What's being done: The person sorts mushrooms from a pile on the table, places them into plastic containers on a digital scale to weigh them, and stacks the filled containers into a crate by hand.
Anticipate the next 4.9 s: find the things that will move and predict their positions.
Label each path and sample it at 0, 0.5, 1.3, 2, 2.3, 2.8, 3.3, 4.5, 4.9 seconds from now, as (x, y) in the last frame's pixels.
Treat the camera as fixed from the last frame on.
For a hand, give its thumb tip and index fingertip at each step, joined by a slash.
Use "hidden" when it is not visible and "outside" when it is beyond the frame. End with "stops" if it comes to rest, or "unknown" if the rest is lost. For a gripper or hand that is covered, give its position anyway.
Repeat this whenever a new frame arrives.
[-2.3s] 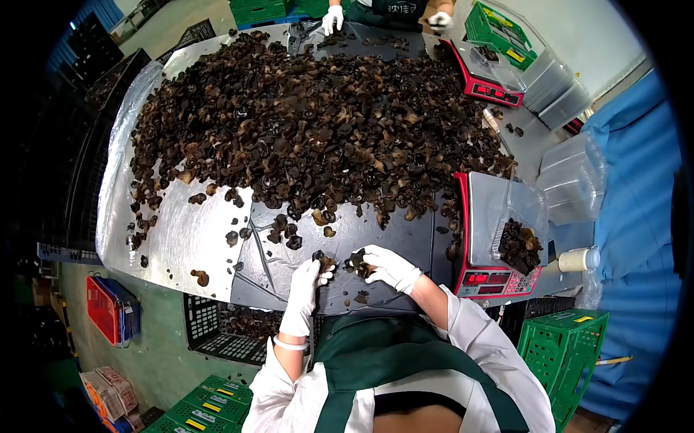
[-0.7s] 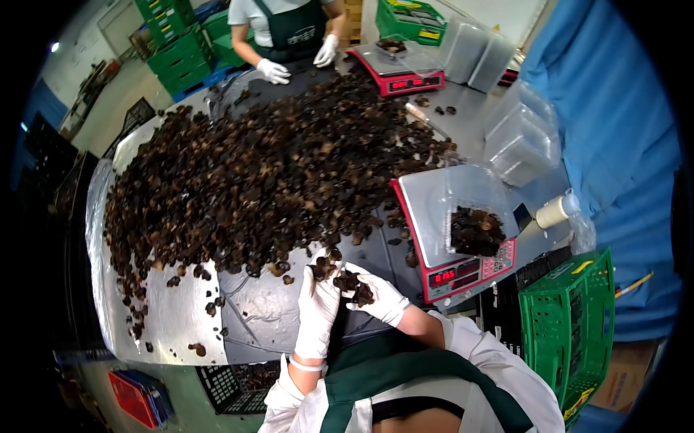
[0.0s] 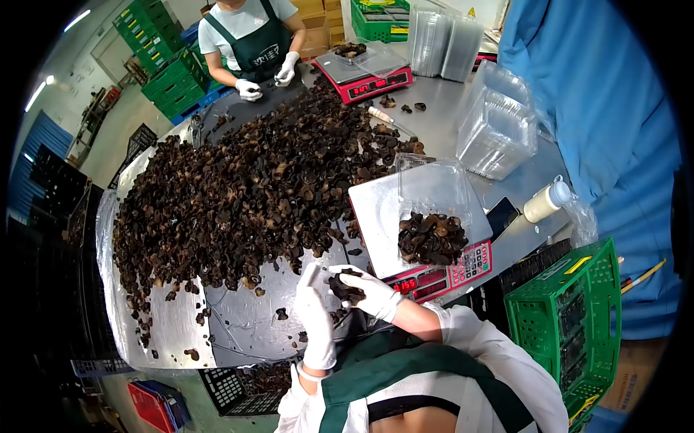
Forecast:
handful of dark mushrooms: (346, 287) (445, 229) hidden hidden hidden hidden hidden hidden hidden
left hand: (310, 286)/(311, 266) (311, 288)/(316, 280) (342, 282)/(345, 270) (330, 276)/(333, 265) (288, 274)/(291, 263) (335, 270)/(332, 264) (336, 270)/(341, 267) (218, 350)/(213, 344) (226, 329)/(225, 321)
right hand: (343, 276)/(330, 269) (438, 234)/(442, 210) (400, 252)/(393, 237) (458, 246)/(464, 240) (422, 287)/(422, 274) (466, 235)/(459, 227) (485, 248)/(477, 242) (320, 243)/(321, 218) (342, 261)/(344, 255)

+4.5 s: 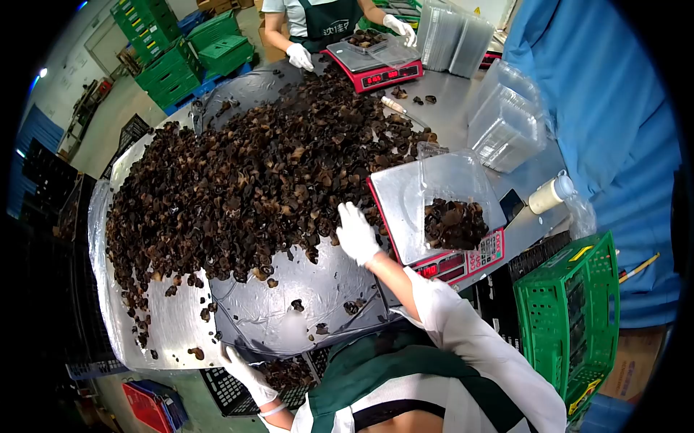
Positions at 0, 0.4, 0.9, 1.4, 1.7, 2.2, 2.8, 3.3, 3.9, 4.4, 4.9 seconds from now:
clear plastic clamshell container: (453, 206) (453, 206) (453, 206) (465, 213) (455, 223) (612, 262) hidden hidden hidden hidden hidden
clear plastic clamshell container: hidden hidden hidden hidden hidden hidden hidden (512, 114) (452, 215) stops
left hand: (227, 348)/(221, 341) (237, 324)/(235, 316) (338, 268)/(333, 253) (419, 241)/(413, 231) (425, 249)/(423, 246) (467, 248)/(461, 236) (468, 272)/(468, 261) (387, 325)/(385, 315) (276, 342)/(274, 335) (306, 305)/(303, 296) (300, 307)/(294, 296)
right hand: (339, 230)/(340, 205) (371, 247)/(372, 240) (464, 221)/(457, 199) (506, 201)/(503, 183) (480, 245)/(476, 252) (629, 280)/(628, 277) (590, 200)/(590, 195) (522, 136)/(526, 133) (469, 261)/(475, 255) (319, 260)/(322, 238) (330, 282)/(322, 266)

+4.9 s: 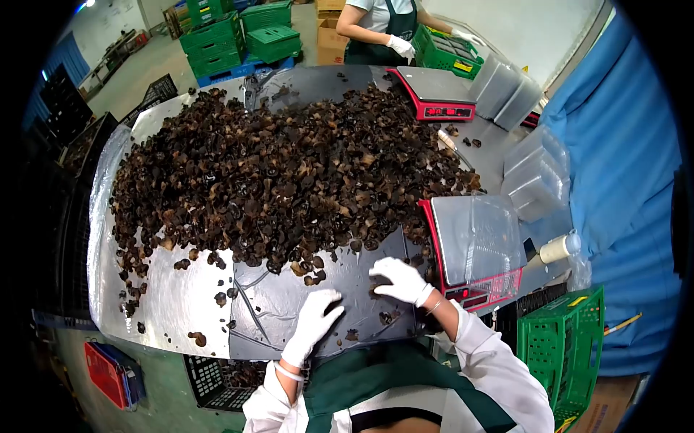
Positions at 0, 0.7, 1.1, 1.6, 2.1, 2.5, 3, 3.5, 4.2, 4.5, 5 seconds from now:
left hand: (342, 310)/(338, 297) (345, 257)/(349, 243) (340, 277)/(333, 256) (338, 327)/(338, 314) (330, 336)/(327, 318) (261, 364)/(258, 356) (312, 335)/(319, 325) (276, 370)/(268, 359) (333, 306)/(323, 286) (320, 319)/(305, 299) (344, 311)/(343, 294)
right hand: (376, 290)/(371, 273) (368, 257)/(359, 236) (373, 263)/(376, 232) (380, 314)/(377, 307) (350, 312)/(343, 310) (402, 259)/(400, 254) (366, 311)/(363, 299) (403, 272)/(397, 259) (346, 295)/(336, 268) (369, 296)/(363, 282) (366, 314)/(359, 299)

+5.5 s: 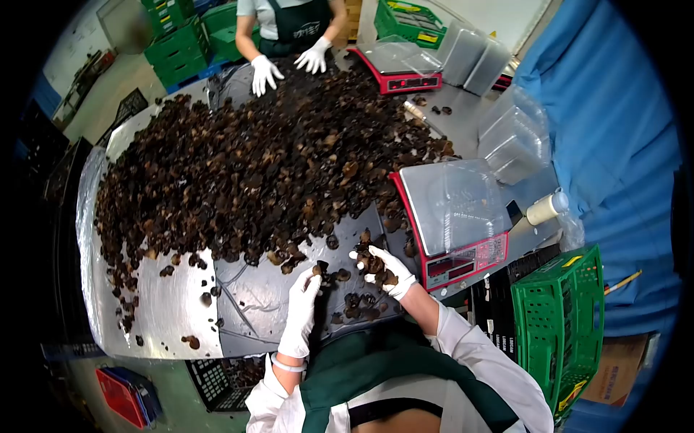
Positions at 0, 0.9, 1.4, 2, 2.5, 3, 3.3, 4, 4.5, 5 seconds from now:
clear plastic clamshell container: (475, 216) (475, 216) (457, 205) stops
handful of dark mushrooms: (374, 265) (486, 211) (469, 218) stops
small bunch of dark mushrooms: (321, 273) (457, 229) (442, 206) stops
handful of dark mushrooms: hidden hidden hidden (359, 305) (364, 274) (365, 291) (334, 310) (301, 252) (399, 230) (344, 279)
left hand: (319, 279)/(319, 269) (455, 233)/(455, 218) (399, 241)/(403, 219) (324, 323)/(316, 317) (329, 324)/(325, 321) (299, 332)/(296, 321) (320, 322)/(320, 314) (297, 300)/(290, 287) (302, 299)/(297, 298) (328, 290)/(330, 284)
right hand: (371, 245)/(356, 249) (501, 210)/(495, 196) (496, 211)/(490, 203) (375, 314)/(361, 292) (360, 277)/(353, 273) (363, 281)/(350, 294) (330, 314)/(328, 314) (302, 256)/(303, 257) (390, 228)/(385, 228) (339, 286)/(343, 277)

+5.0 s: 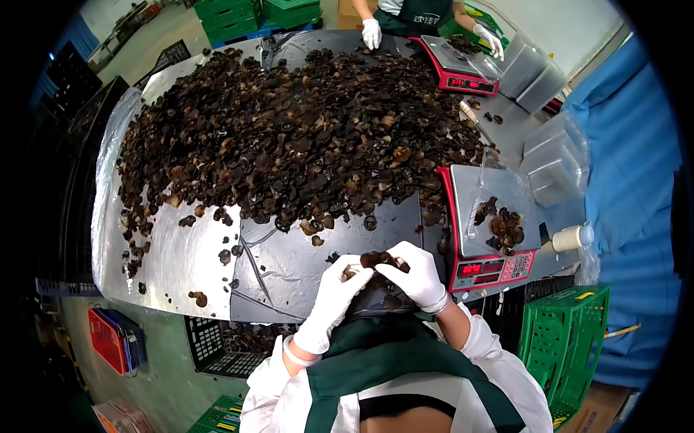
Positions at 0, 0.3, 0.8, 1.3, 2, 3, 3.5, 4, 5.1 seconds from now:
handful of dark mushrooms: (378, 262) (368, 267) (507, 225) (507, 225) hidden hidden hidden hidden hidden
left hand: (366, 271)/(369, 264) (351, 269)/(353, 275) (254, 322)/(247, 316) (356, 292)/(344, 253) (304, 332)/(301, 323) (282, 145)/(272, 136) (343, 121)/(340, 113) (270, 143)/(287, 136) (267, 138)/(262, 126)
right hand: (380, 268)/(385, 260) (372, 269)/(368, 259) (519, 220)/(526, 212) (388, 292)/(388, 280) (321, 329)/(306, 312) (405, 148)/(417, 135) (378, 140)/(379, 136) (395, 136)/(400, 112) (407, 113)/(416, 100)

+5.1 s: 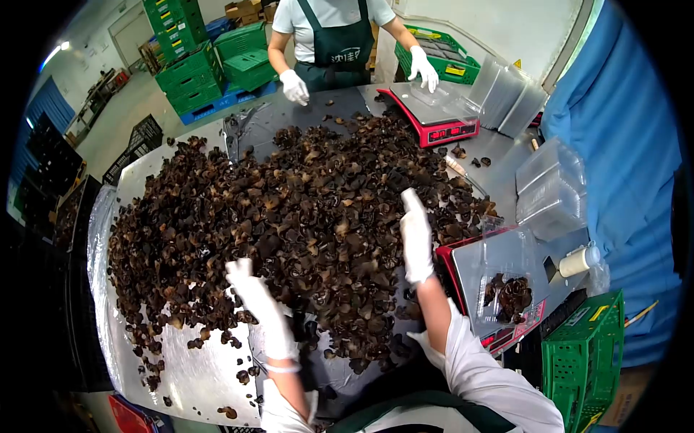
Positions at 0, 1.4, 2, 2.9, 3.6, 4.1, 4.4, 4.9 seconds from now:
left hand: (253, 278)/(244, 258) (235, 298)/(227, 289) (320, 279)/(312, 256) (342, 329)/(338, 310) (367, 406)/(365, 392) (344, 365)/(333, 350) (327, 346)/(318, 342) (291, 371)/(287, 368)
right hand: (398, 216)/(405, 194) (420, 216)/(425, 203) (341, 277)/(340, 249) (356, 327)/(351, 312) (403, 391)/(389, 382) (346, 358)/(332, 342) (385, 380)/(375, 369) (418, 368)/(413, 359)

